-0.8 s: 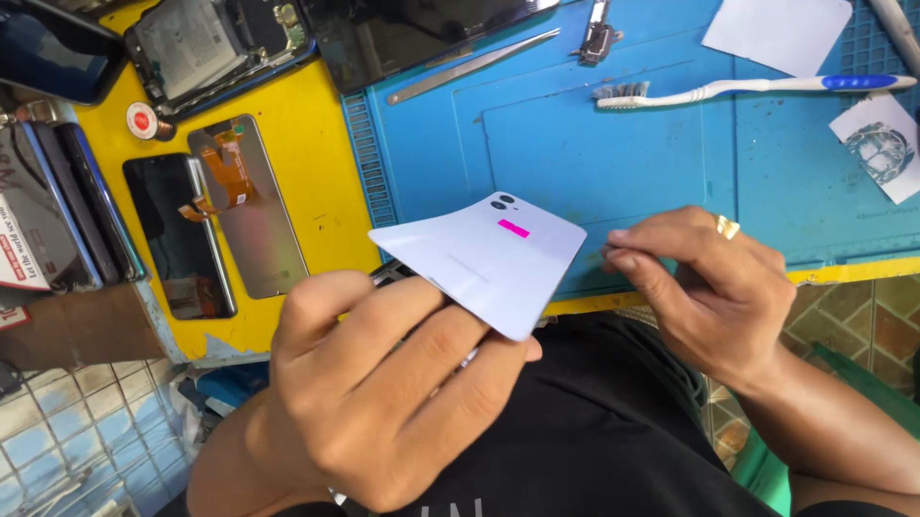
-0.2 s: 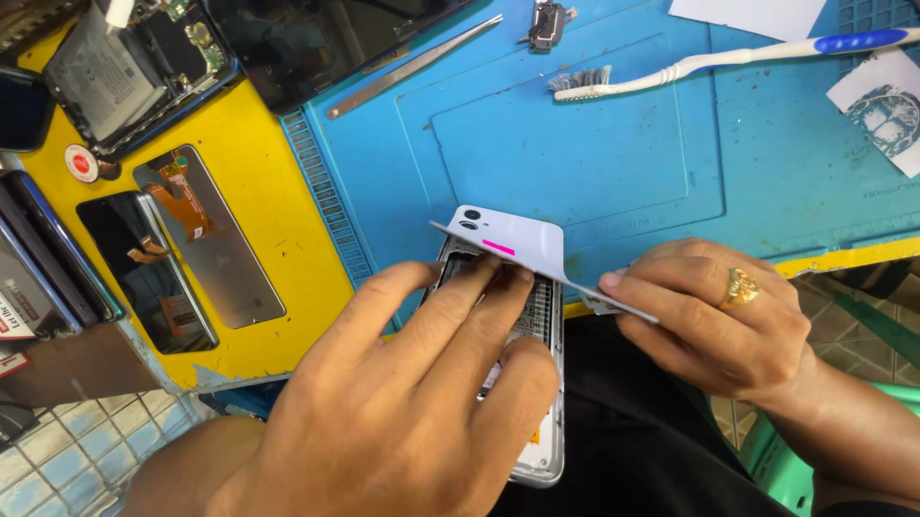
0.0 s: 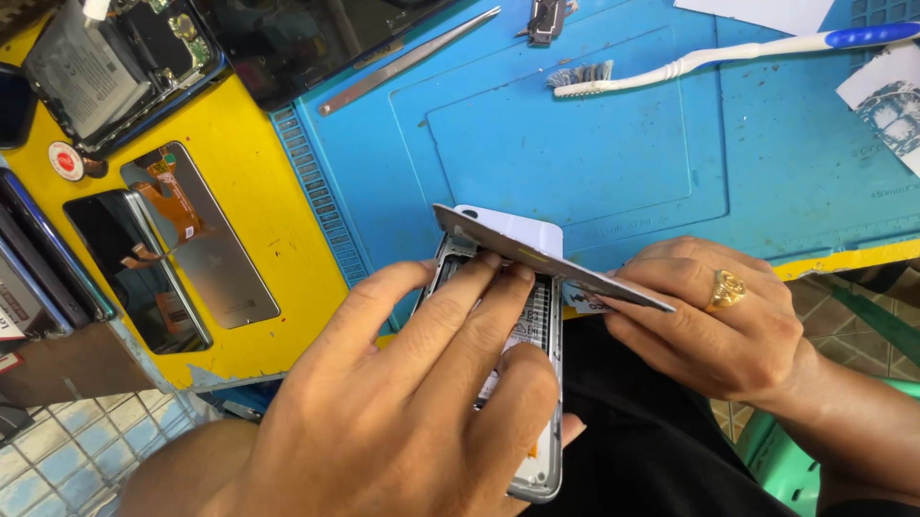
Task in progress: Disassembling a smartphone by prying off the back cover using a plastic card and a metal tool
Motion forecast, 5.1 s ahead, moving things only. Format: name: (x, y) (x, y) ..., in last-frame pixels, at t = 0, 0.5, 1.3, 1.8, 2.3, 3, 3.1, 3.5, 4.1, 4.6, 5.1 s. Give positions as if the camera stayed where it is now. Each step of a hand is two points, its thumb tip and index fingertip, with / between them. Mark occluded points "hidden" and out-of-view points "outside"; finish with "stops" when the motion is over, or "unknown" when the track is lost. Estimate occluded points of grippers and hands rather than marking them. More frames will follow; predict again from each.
smartphone body: (520, 356) (513, 410) (474, 318) (476, 312) (479, 310) (481, 307) (480, 308) (483, 310) (480, 399) (469, 358) (475, 330)
white phone back cover: (528, 253) (495, 307) (521, 256) (525, 254) (531, 249) (535, 241) (535, 242) (540, 238) (488, 291) (504, 270) (528, 229)
small thin prying card: (586, 299) (576, 299) (568, 298) (567, 294) (565, 290) (563, 286) (564, 287) (564, 283) (568, 262) (564, 259) (563, 267)
left hand: (572, 419)/(509, 369) (544, 363)/(553, 358) (537, 362)/(520, 375) (535, 369)/(517, 376) (544, 371)/(521, 371) (544, 363)/(521, 370) (539, 360)/(521, 370) (548, 372)/(523, 371) (450, 362)/(451, 333) (484, 289)/(485, 286) (498, 301)/(508, 293)
right hand: (606, 309)/(611, 295) (591, 305)/(583, 280) (587, 304)/(572, 277) (588, 301)/(580, 274) (578, 299)/(577, 267) (574, 294)/(578, 278) (578, 296)/(582, 281) (583, 281)/(581, 271) (573, 264)/(572, 247) (568, 267)/(564, 245) (580, 265)/(573, 248)

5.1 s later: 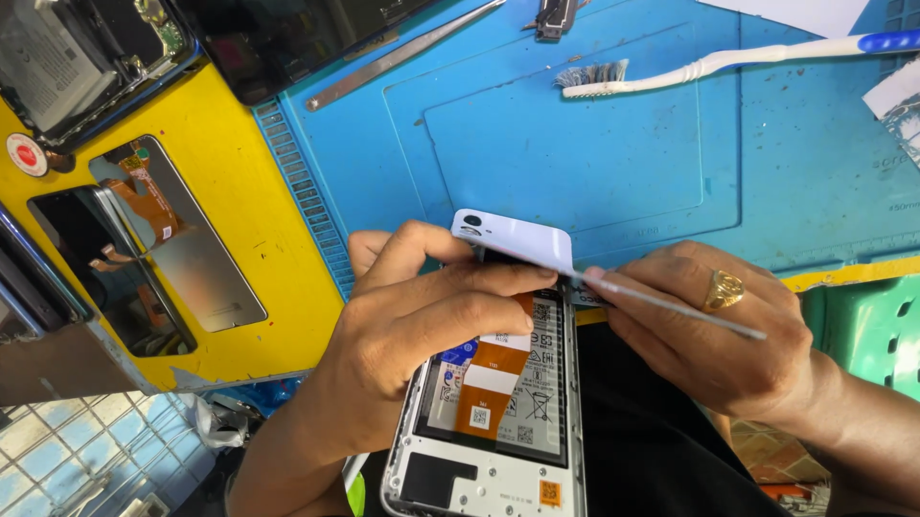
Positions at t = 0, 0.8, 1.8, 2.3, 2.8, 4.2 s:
white phone back cover: (553, 263) (566, 256) (587, 243) (590, 226) (590, 216) (577, 187)
small thin prying card: (584, 294) (581, 283) (578, 273) (577, 269) (578, 266) (573, 258)
right hand: (601, 293)/(595, 274) (598, 287)/(586, 262) (598, 282)/(598, 263) (604, 268)/(596, 255) (603, 268)/(599, 256) (599, 257)/(588, 248)

